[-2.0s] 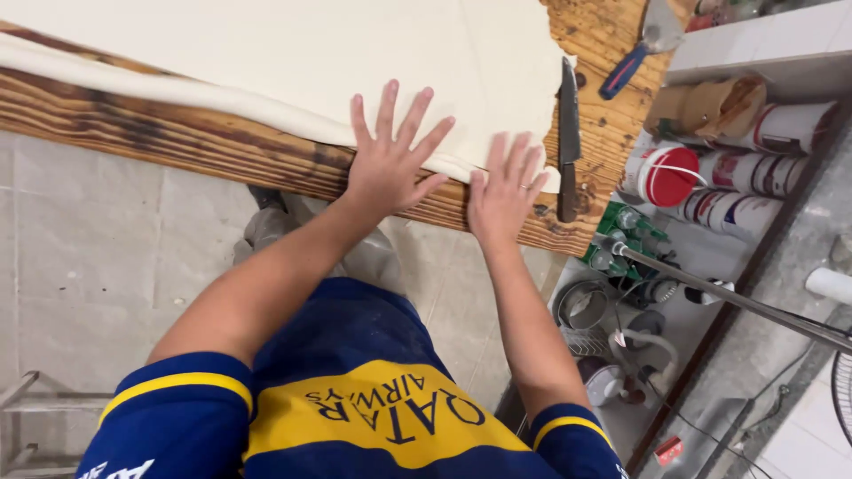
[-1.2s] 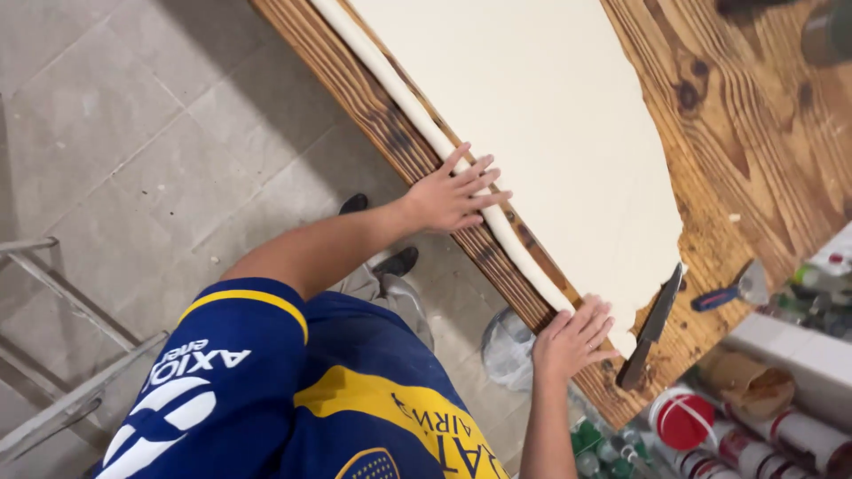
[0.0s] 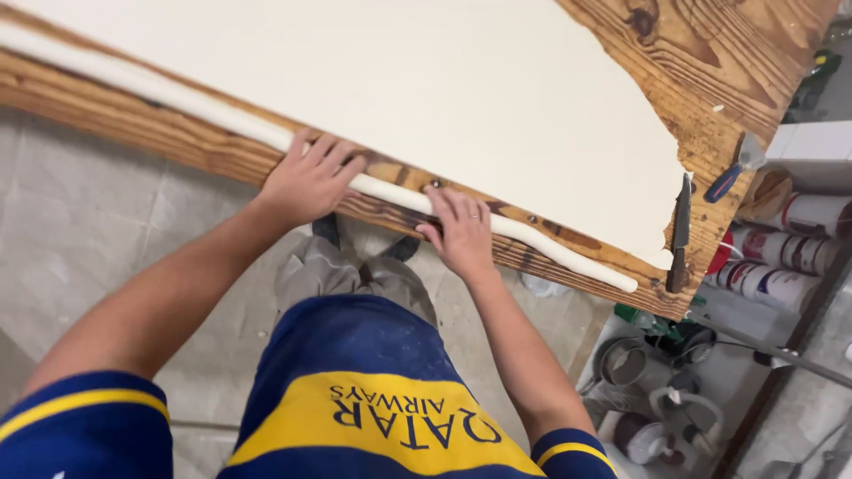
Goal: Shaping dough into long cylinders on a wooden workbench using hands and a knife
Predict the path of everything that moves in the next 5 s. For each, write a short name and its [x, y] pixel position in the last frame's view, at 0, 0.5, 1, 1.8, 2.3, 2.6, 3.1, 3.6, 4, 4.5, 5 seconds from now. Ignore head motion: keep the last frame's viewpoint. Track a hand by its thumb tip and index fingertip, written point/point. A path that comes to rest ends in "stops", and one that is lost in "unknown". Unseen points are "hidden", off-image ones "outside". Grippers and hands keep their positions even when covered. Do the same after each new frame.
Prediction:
long dough rope: [266, 133] [234, 128] [203, 123] [77, 80] outside outside outside [136, 87] [199, 113] [214, 134] [332, 165]
left hand: [363, 198]/[364, 162] [284, 163]/[268, 135] [194, 134]/[177, 92] outside outside outside outside outside [143, 123]/[150, 67] [254, 185]/[260, 130] [384, 213]/[395, 167]
right hand: [421, 223]/[432, 187] [366, 216]/[373, 181] [260, 167]/[260, 123] [57, 77]/[50, 49] outside outside outside [60, 82]/[80, 34] [191, 133]/[204, 84] [266, 185]/[274, 145] [391, 195]/[406, 161]

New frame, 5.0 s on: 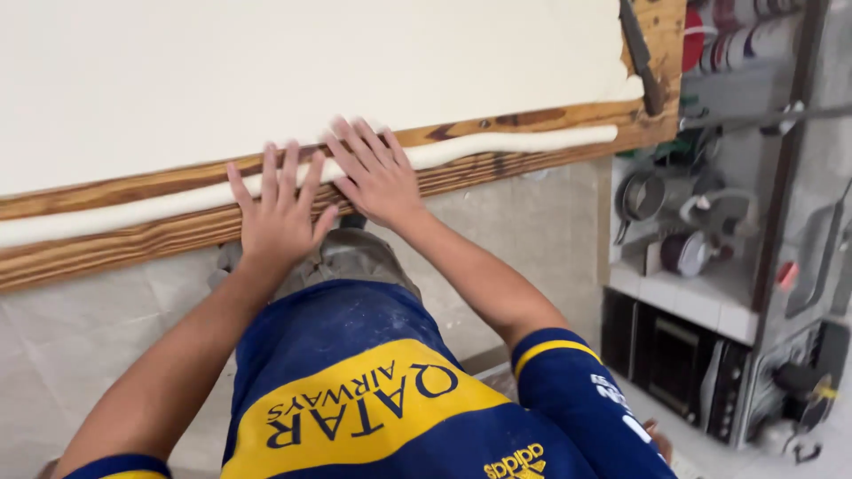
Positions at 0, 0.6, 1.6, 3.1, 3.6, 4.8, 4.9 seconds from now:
long dough rope: [253, 188] [336, 176] [418, 149] [331, 167] [218, 233] outside outside
left hand: [332, 204]/[314, 153] [449, 194]/[431, 143] [505, 156]/[503, 107] [481, 179]/[486, 149] [252, 426]/[243, 419] outside outside
right hand: [330, 181]/[323, 140] [432, 179]/[428, 136] [524, 126]/[530, 83] [571, 140]/[569, 107] [279, 253]/[256, 216] outside outside

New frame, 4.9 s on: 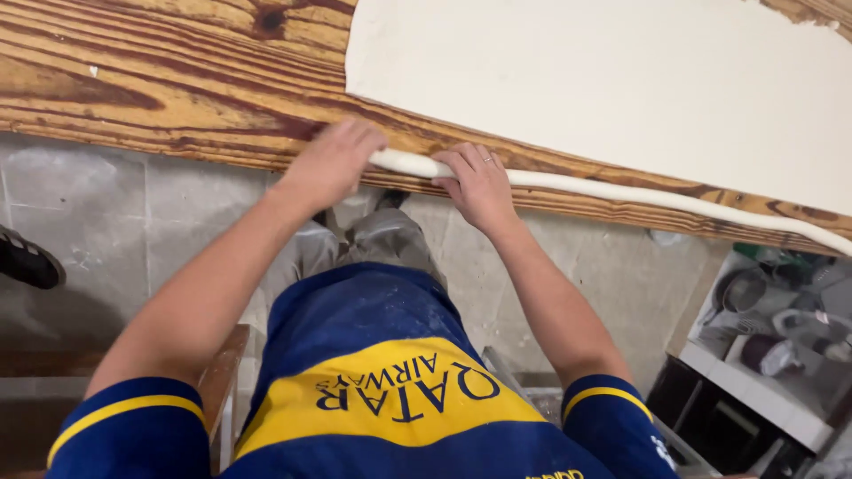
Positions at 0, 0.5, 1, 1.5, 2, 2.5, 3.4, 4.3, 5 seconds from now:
long dough rope: [606, 190] [575, 190] [550, 177] [555, 176] [545, 170] [551, 172] [561, 167] [611, 184] [616, 186]
small tapered dough scrap: hidden hidden hidden hidden hidden hidden hidden [259, 75] [253, 28]
left hand: [374, 172]/[380, 150] [345, 161]/[341, 143] [343, 156]/[332, 141] [320, 153]/[329, 150] [326, 134]/[326, 108] [331, 155]/[335, 135] [324, 145]/[338, 127] [262, 80]/[267, 64] [388, 155]/[393, 153]
right hand: [437, 185]/[437, 159] [366, 104]/[342, 86] [336, 104]/[317, 81] [352, 107]/[333, 83] [311, 72]/[307, 30] [338, 133]/[332, 97] [336, 131]/[333, 91] [320, 142]/[336, 97] [382, 167]/[469, 182]

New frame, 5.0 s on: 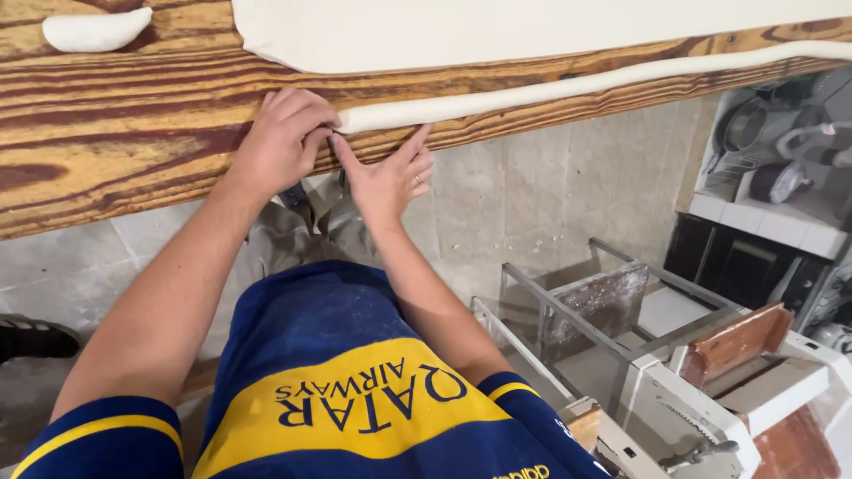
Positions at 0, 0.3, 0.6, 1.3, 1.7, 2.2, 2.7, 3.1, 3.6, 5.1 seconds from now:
long dough rope: [592, 82] [588, 83] [580, 82] [566, 96] [616, 103] [639, 128] [669, 113] [655, 119] [641, 118] [698, 102]
left hand: [332, 130]/[337, 127] [329, 130]/[335, 126] [324, 121]/[329, 117] [330, 123]/[320, 107] [331, 120]/[321, 97] [338, 129]/[325, 108] [335, 127]/[327, 107] [340, 135]/[326, 113] [342, 131]/[329, 111] [356, 133]/[338, 115]
right hand: [331, 146]/[430, 127] [337, 142]/[441, 131] [456, 96]/[473, 68] [425, 84]/[431, 33] [445, 93]/[449, 49] [422, 110]/[437, 38] [435, 136]/[447, 74] [438, 101]/[455, 44] [456, 121]/[470, 63] [528, 137]/[587, 120]

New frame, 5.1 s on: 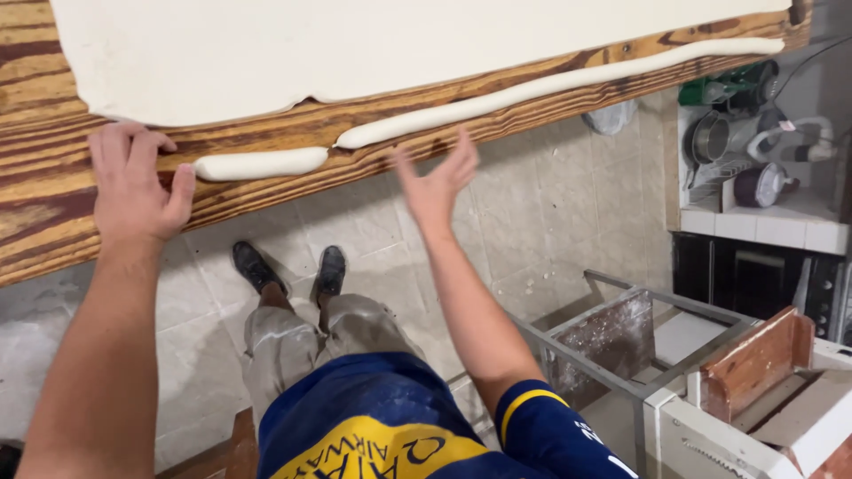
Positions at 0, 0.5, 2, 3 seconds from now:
long dough rope: [559, 82] [544, 74] [533, 87] [550, 57]
left hand: [184, 161]/[168, 147] [187, 160]/[164, 141] [193, 164]/[166, 141] [173, 158]/[153, 133]
right hand: [394, 146]/[462, 124] [462, 78]/[441, 60] [428, 106]/[449, 51] [431, 110]/[437, 67]

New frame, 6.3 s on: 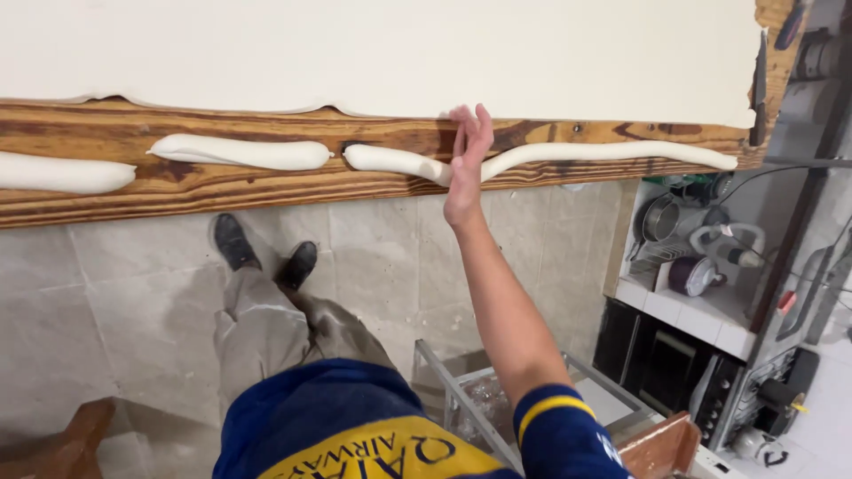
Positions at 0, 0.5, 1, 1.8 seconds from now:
long dough rope: [546, 152] [534, 147] [550, 165] [597, 167]
right hand: [459, 160]/[484, 109] [458, 135]/[483, 89] [441, 111]/[478, 85] [465, 154]/[486, 111]

